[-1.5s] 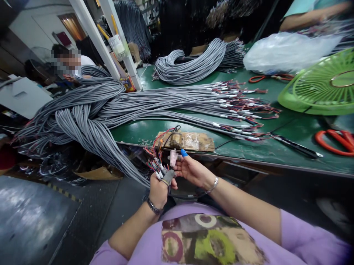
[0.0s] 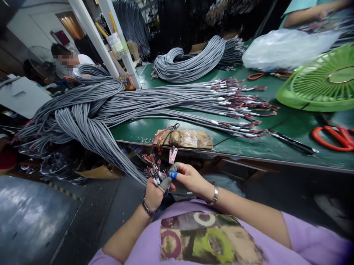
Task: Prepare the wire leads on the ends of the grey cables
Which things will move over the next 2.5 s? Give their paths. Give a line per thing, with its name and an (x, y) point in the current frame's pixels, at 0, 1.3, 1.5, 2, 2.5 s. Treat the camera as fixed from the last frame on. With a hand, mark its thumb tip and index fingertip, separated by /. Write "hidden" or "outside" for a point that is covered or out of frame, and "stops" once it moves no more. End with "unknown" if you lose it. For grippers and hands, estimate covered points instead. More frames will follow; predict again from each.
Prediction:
left hand: (172, 178)/(174, 186) (172, 168)/(173, 174) (173, 167)/(173, 174) (172, 169)/(172, 177) (170, 169)/(172, 177)
right hand: (168, 174)/(173, 176) (173, 147)/(170, 156) (174, 147)/(172, 156) (178, 146)/(171, 155) (175, 148)/(171, 156)

